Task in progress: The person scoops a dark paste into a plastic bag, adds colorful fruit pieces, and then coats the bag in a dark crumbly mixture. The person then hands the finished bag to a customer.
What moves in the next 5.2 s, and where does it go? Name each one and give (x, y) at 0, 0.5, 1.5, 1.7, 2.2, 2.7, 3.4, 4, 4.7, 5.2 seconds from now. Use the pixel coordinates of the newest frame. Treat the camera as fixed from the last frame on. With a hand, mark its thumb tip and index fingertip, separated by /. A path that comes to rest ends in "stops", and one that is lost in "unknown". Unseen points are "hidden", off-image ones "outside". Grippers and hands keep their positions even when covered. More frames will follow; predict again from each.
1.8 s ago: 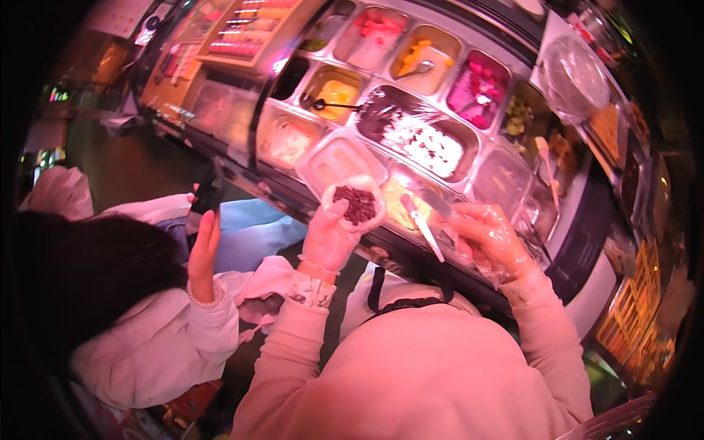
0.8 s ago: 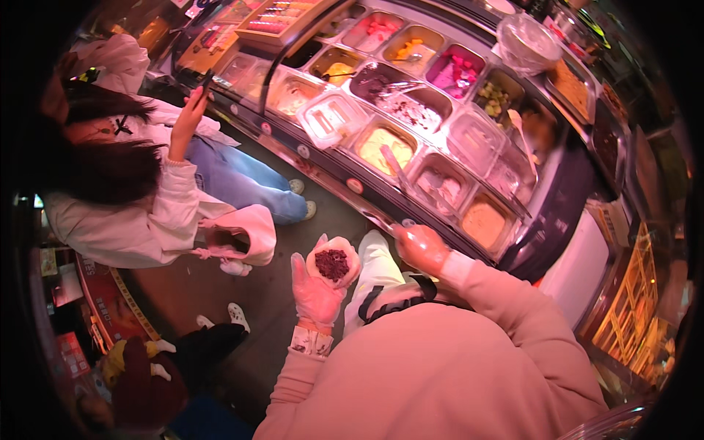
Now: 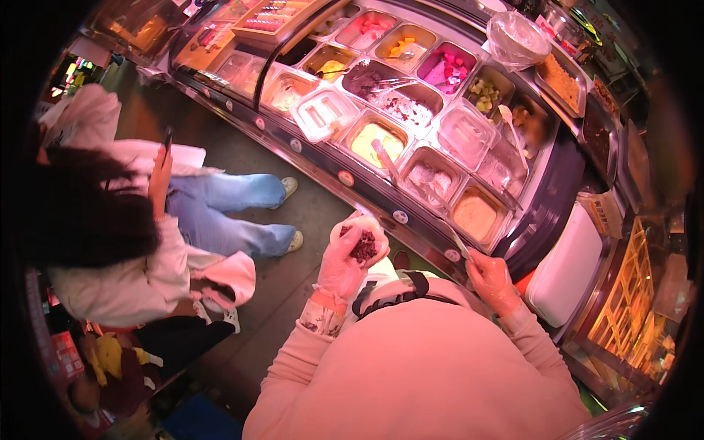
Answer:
white dough wrapper with filling: (361, 242) (343, 211) (347, 152) (342, 143) (371, 143) (348, 161) (341, 164) (364, 204) (341, 243) (290, 171)
dark-handled paste spatula: (458, 242) hidden hidden (414, 96) (413, 143) (418, 114) (416, 124) stops
left hand: (355, 225)/(370, 231) (342, 194)/(353, 202) (313, 133)/(348, 135) (313, 125)/(344, 124) (394, 152)/(386, 133) (354, 149)/(350, 144) (333, 146)/(345, 149) (355, 187)/(362, 181) (312, 235)/(341, 217) (259, 156)/(300, 154)
right hand: (469, 263)/(467, 255) (424, 129)/(426, 130) (416, 114)/(417, 115) (436, 104)/(433, 104) (444, 164)/(439, 163) (447, 149)/(443, 146) (453, 147)/(456, 136) (480, 241)/(478, 226) (439, 228)/(435, 219) (345, 133)/(346, 139)

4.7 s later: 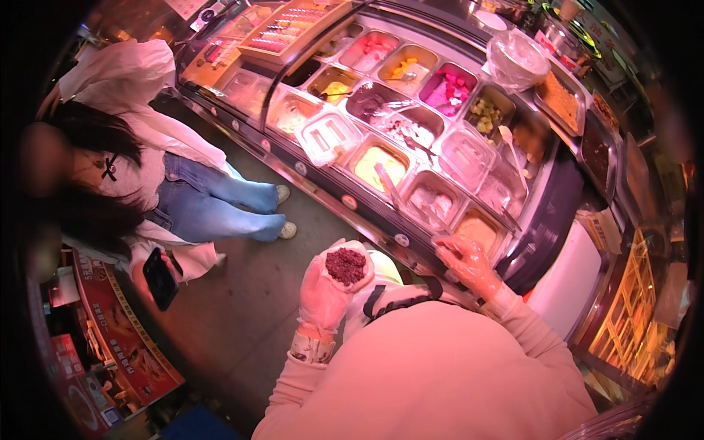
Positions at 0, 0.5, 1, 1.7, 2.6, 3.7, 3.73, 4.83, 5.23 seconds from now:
white dough wrapper with filling: (347, 266) (298, 195) (276, 162) (277, 172) (369, 228) (341, 193) (341, 193) (415, 249) (430, 246)
clear plastic lid: (329, 137) (330, 137) (330, 136) (289, 125) (297, 109) stops
metal cream spatula: (388, 185) (388, 185) (388, 185) (388, 185) (388, 185) (396, 181) (399, 183) (463, 245) (468, 249)
left hand: (318, 258)/(346, 241) (268, 178)/(308, 177) (254, 148)/(287, 152) (254, 154)/(285, 158) (334, 203)/(378, 205) (314, 165)/(353, 176) (314, 165)/(354, 176) (399, 211)/(427, 234) (412, 211)/(440, 228)
right hand: (441, 251)/(438, 242) (351, 155)/(351, 161) (359, 149)/(362, 150) (316, 142)/(324, 136) (437, 226)/(438, 228) (408, 214)/(410, 199) (409, 215)/(410, 204) (466, 260)/(466, 261) (469, 259)/(465, 261)

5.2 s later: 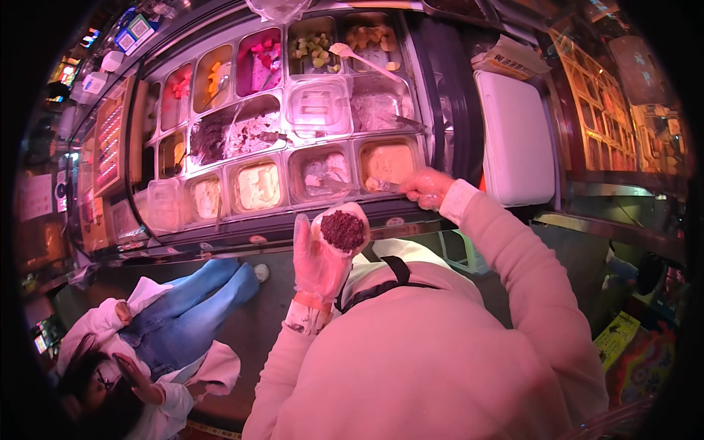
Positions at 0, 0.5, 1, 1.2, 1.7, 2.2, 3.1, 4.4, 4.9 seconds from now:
white dough wrapper with filling: (342, 230) (346, 192) (324, 180) (298, 180) (323, 206) (313, 205) (323, 216) (356, 174) (321, 175)
metal cream spatula: (389, 186) (396, 179) (341, 203) (352, 205) (355, 183) (403, 163) (396, 184) (399, 184) (379, 195)
left hand: (299, 219)/(339, 205) (299, 178)/(339, 163) (261, 173)/(321, 144) (237, 182)/(303, 146) (252, 199)/(322, 169) (255, 202)/(306, 176) (271, 208)/(320, 191) (287, 173)/(348, 138) (256, 183)/(311, 144)
right hand: (400, 189)/(399, 193) (419, 208)/(414, 196) (390, 238)/(366, 212) (417, 235)/(384, 212) (411, 200)/(382, 185) (440, 198)/(427, 179) (403, 191)/(402, 194) (429, 207)/(416, 193) (420, 215)/(413, 222)

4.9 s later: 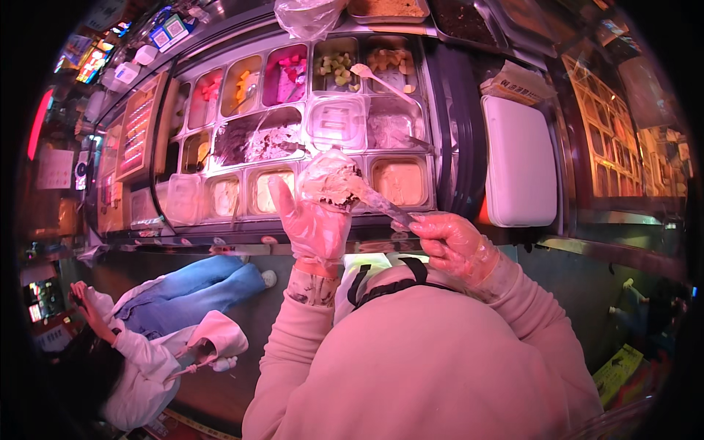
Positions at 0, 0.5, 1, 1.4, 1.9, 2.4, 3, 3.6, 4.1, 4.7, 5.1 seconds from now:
white dough wrapper with filling: (331, 181) (305, 163) (293, 179) (307, 190) (315, 177) (339, 156) (326, 144) (328, 160) (323, 176) (321, 188) (277, 161)
metal cream spatula: (381, 202) (363, 204) (404, 193) (393, 199) (392, 203) (380, 172) (358, 176) (367, 177) (366, 184) (380, 184) (424, 204)
left hand: (272, 183)/(324, 154) (244, 158)/(300, 134) (240, 170)/(292, 155) (255, 173)/(306, 164) (265, 158)/(318, 153) (279, 130)/(341, 124) (267, 120)/(329, 108) (257, 143)/(325, 125) (254, 175)/(310, 145) (260, 189)/(312, 159) (225, 164)/(274, 138)
right hand: (418, 225)/(411, 230) (401, 226)/(386, 225) (423, 219)/(416, 203) (408, 211)/(405, 209) (410, 210)/(406, 212) (392, 212)/(396, 186) (391, 226)/(377, 193) (410, 216)/(389, 188) (410, 213)/(388, 193) (413, 218)/(400, 197) (434, 220)/(429, 213)

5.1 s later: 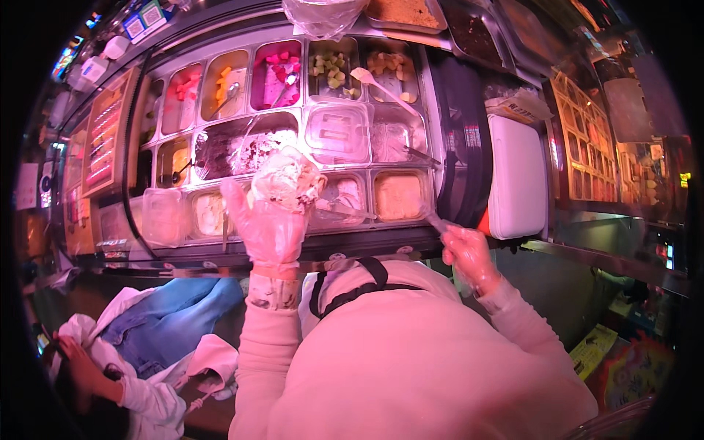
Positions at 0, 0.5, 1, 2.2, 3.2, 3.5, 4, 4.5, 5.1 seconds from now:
white dough wrapper with filling: (287, 181) (292, 184) (290, 167) (234, 172) (241, 89) (262, 71) (253, 81) (215, 98) (229, 96)
metal cream spatula: (436, 222) (394, 212) (394, 212) hidden hidden hidden hidden hidden hidden
metal spoon with magenta stains: (285, 88) (285, 88) (285, 88) (286, 93) (275, 63) (279, 62) (273, 58) stops
left hand: (225, 185)/(282, 153) (222, 177)/(288, 158) (230, 156)/(292, 147) (189, 169)/(239, 154) (212, 82)/(238, 74) (231, 62)/(259, 56) (242, 72)/(247, 68) (199, 90)/(217, 84) (195, 91)/(228, 81)
right hand: (442, 236)/(435, 229) (402, 216)/(407, 220) (366, 86)/(368, 86) (289, 97)/(285, 100) (283, 70)/(280, 76) (290, 77)/(294, 70) (292, 88)/(291, 72) (299, 88)/(299, 88) (283, 75)/(280, 78)

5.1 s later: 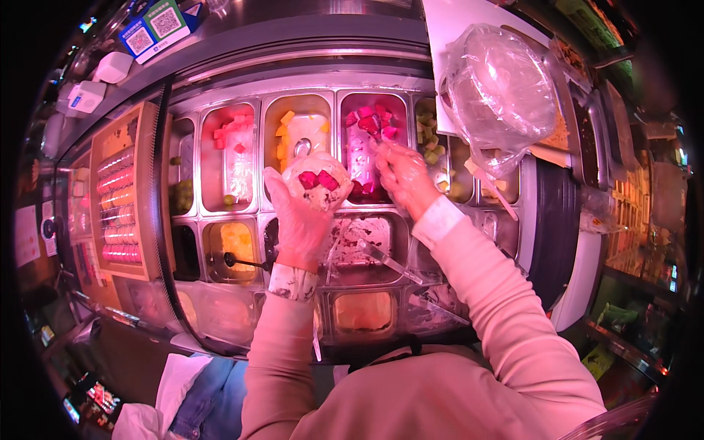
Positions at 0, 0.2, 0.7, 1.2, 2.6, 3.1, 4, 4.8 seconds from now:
white dough wrapper with filling: (317, 183) (327, 178) (358, 209) (364, 290) (271, 247) (263, 247) (250, 264) (252, 203)
metal spoon with magenta stains: (373, 132) (376, 148) (368, 207) (400, 316) (369, 165) (365, 160) stops
metal spoon: (301, 150) (301, 150) (301, 150) (301, 150) (301, 150) (314, 152) hidden (291, 126)
left hand: (264, 174)/(308, 152) (275, 164)/(319, 146) (314, 192)/(342, 172) (342, 285)/(345, 247) (246, 229)/(265, 210) (238, 233)/(260, 218) (202, 252)/(252, 230) (209, 197)/(243, 177)
right hand: (380, 148)/(376, 151) (387, 172)/(384, 160) (393, 234)/(389, 200) (428, 296)/(419, 281) (382, 169)/(387, 163) (297, 174)/(299, 178) (294, 166)/(302, 172) (296, 136)/(289, 139)

